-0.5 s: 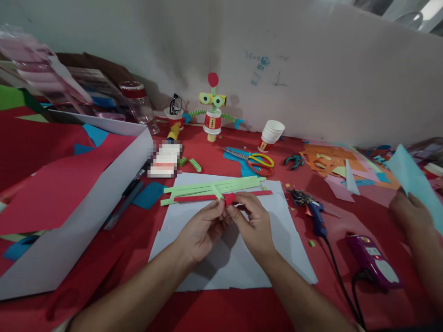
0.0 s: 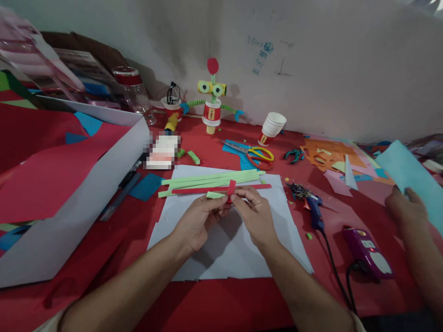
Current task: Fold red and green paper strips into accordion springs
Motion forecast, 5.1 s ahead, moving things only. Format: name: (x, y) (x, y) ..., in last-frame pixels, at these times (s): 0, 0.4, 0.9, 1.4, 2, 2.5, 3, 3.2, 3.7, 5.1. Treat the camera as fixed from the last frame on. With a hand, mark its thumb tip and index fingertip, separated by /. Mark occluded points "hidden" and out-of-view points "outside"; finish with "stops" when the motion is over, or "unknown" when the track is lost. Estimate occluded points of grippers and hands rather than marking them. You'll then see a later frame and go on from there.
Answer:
red and green paper accordion spring: (228, 194) (227, 193) (231, 193) (231, 196) (230, 190) (231, 193) (166, 147) (169, 155) (174, 150) (232, 200)
left hand: (231, 196)/(230, 199) (230, 194)/(230, 200) (229, 198)/(230, 194) (230, 197)/(229, 191) (231, 193)/(230, 191) (235, 198)/(233, 192) (164, 152)/(167, 144) (164, 156)/(172, 151) (173, 153)/(177, 148) (233, 204)/(230, 205)
right hand: (234, 197)/(229, 195) (230, 197)/(226, 194) (233, 194)/(230, 192) (231, 197)/(226, 190) (231, 197)/(227, 189) (232, 197)/(231, 190) (233, 198)/(238, 181) (234, 197)/(238, 181) (233, 198)/(237, 182) (232, 204)/(228, 202)

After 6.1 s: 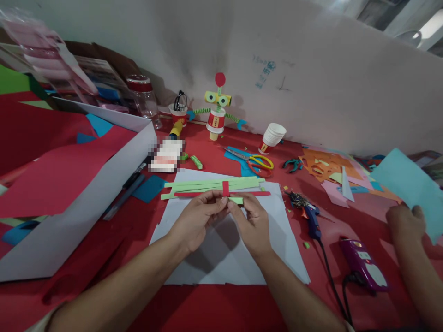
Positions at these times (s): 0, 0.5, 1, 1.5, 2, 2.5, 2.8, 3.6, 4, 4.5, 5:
red and green paper accordion spring: (228, 196) (230, 197) (231, 197) (227, 194) (227, 193) (230, 197) (230, 197) (231, 200) (233, 205) (231, 197) (230, 198)
right hand: (232, 203)/(227, 203) (235, 200)/(229, 200) (235, 198)/(233, 203) (230, 203)/(232, 195) (233, 200)/(230, 198) (235, 201)/(232, 200) (233, 201)/(234, 199) (235, 202)/(233, 201) (232, 204)/(232, 204) (229, 207)/(229, 192) (237, 201)/(232, 204)

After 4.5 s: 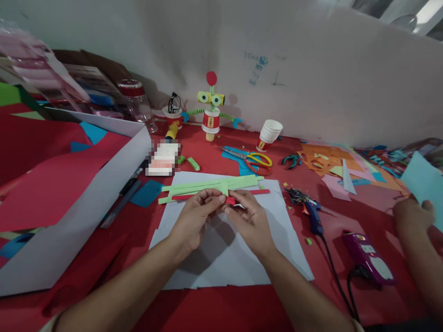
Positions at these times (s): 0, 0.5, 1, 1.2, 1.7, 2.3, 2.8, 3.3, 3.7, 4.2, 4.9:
red and green paper accordion spring: (228, 197) (227, 198) (228, 197) (228, 195) (227, 198) (226, 198) (224, 201) (225, 200) (224, 205) (224, 208) (228, 207)
left hand: (227, 197)/(221, 194) (229, 200)/(224, 196) (230, 200)/(228, 198) (227, 198)/(223, 197) (226, 202)/(223, 198) (229, 199)/(223, 195) (232, 206)/(225, 196) (226, 203)/(218, 198) (227, 205)/(220, 198) (224, 209)/(219, 201) (227, 210)/(223, 201)
right hand: (227, 208)/(226, 192) (234, 201)/(230, 204) (236, 197)/(233, 205) (229, 203)/(234, 199) (228, 207)/(227, 204) (231, 203)/(226, 196) (229, 201)/(226, 205) (224, 208)/(222, 204) (225, 210)/(220, 207) (221, 213)/(221, 206) (226, 213)/(226, 207)

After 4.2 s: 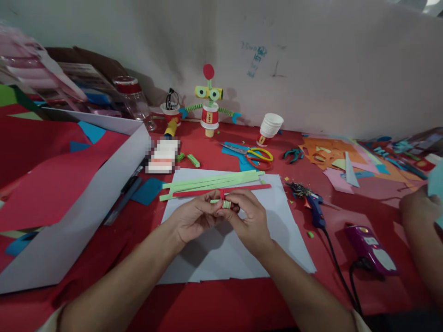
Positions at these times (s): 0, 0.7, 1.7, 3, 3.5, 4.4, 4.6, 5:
red and green paper accordion spring: (225, 204) (229, 203) (229, 209) (228, 207) (223, 200) (223, 193) (225, 192) (227, 193)
left hand: (225, 205)/(220, 197) (228, 205)/(224, 197) (228, 211)/(227, 198) (230, 210)/(225, 196) (230, 204)/(220, 192) (227, 198)/(217, 195) (227, 194)/(221, 196) (230, 199)/(227, 195)
right hand: (222, 209)/(222, 202) (227, 209)/(226, 203) (224, 214)/(223, 208) (227, 210)/(223, 208) (228, 202)/(224, 195) (225, 202)/(224, 195) (228, 199)/(226, 191) (230, 197)/(230, 194)

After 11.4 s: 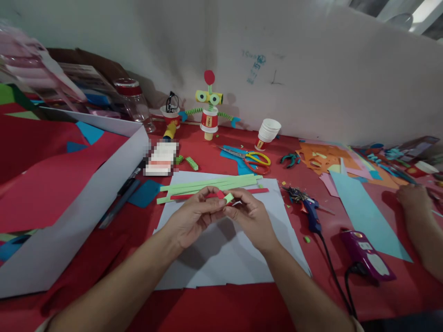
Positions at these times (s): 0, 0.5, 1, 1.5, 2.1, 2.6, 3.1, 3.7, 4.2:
red and green paper accordion spring: (226, 197) (225, 200) (224, 201) (228, 210) (225, 203) (226, 201) (224, 198) stops
left hand: (225, 202)/(218, 193) (225, 203)/(219, 193) (224, 206)/(220, 194) (227, 215)/(225, 197) (227, 207)/(220, 195) (229, 205)/(215, 195) (228, 201)/(213, 195) stops
right hand: (224, 209)/(223, 196) (228, 206)/(225, 207) (226, 209)/(224, 208) (224, 222)/(224, 215) (223, 212)/(224, 208) (230, 202)/(229, 200) (227, 204)/(232, 192) (227, 202)/(225, 194) (228, 201)/(227, 197)

